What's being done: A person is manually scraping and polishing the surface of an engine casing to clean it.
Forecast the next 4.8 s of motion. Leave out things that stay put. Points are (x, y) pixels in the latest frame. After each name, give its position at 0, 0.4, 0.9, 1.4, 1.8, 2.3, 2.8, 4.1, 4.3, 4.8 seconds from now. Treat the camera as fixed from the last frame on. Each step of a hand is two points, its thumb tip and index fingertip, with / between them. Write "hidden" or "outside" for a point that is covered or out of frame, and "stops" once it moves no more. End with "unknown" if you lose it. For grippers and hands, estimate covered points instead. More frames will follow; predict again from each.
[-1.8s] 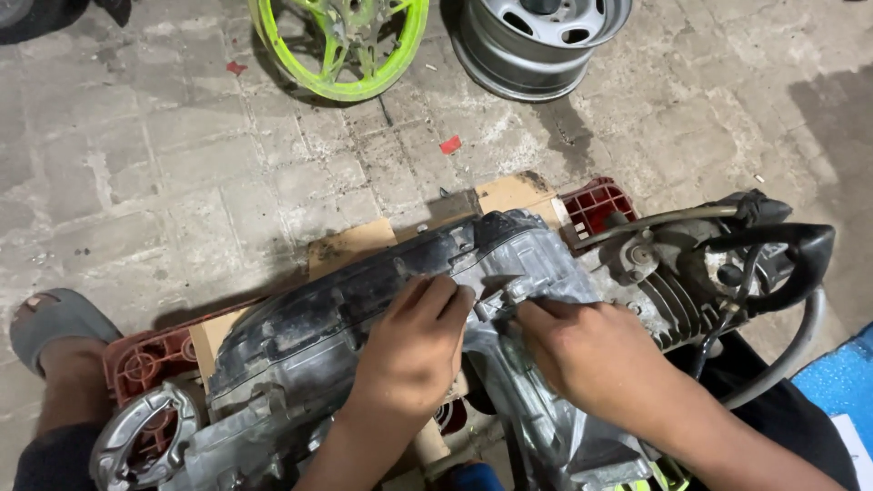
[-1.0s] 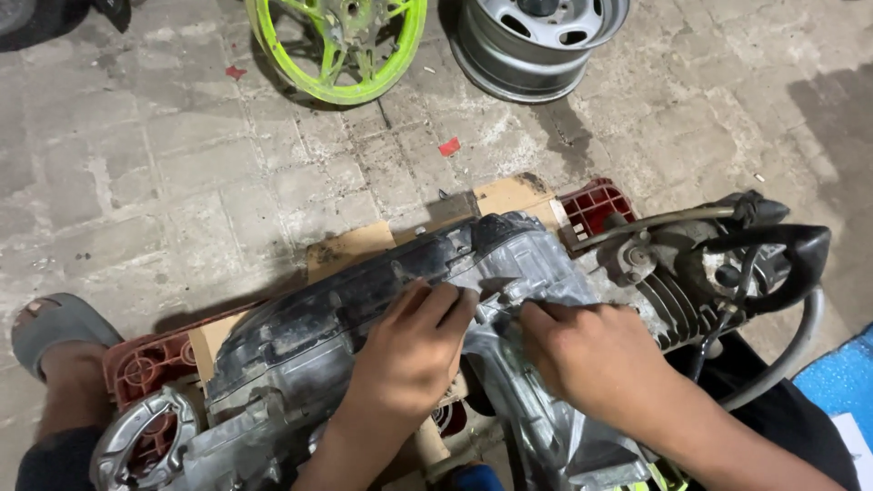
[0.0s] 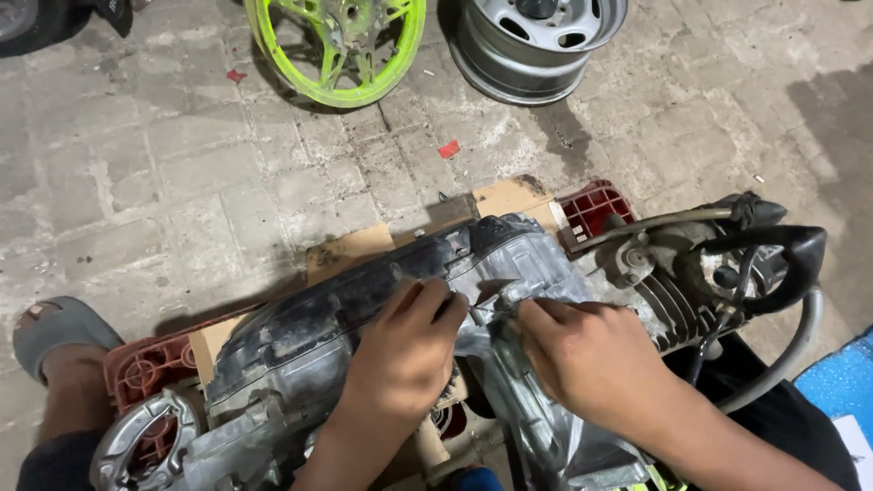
small dark piece of sandpaper: (516, 311) (515, 326) (511, 323) (508, 326) (509, 324) (511, 326) (519, 314) (505, 347) (503, 351) (496, 357)
left hand: (450, 335)/(465, 301) (456, 334)/(469, 306) (459, 339)/(474, 301) (450, 347)/(472, 303) (452, 348)/(474, 309) (451, 331)/(467, 305) (459, 330)/(470, 304) (498, 347)/(480, 361) (493, 347)/(482, 353) (466, 332)/(465, 327)
right hand: (528, 331)/(535, 321) (531, 340)/(533, 328) (535, 345)/(532, 325) (528, 345)/(532, 337) (531, 349)/(536, 339) (528, 343)/(535, 333) (535, 338)/(539, 326) (519, 378)/(519, 359) (504, 391)/(513, 375) (498, 409)/(513, 395)

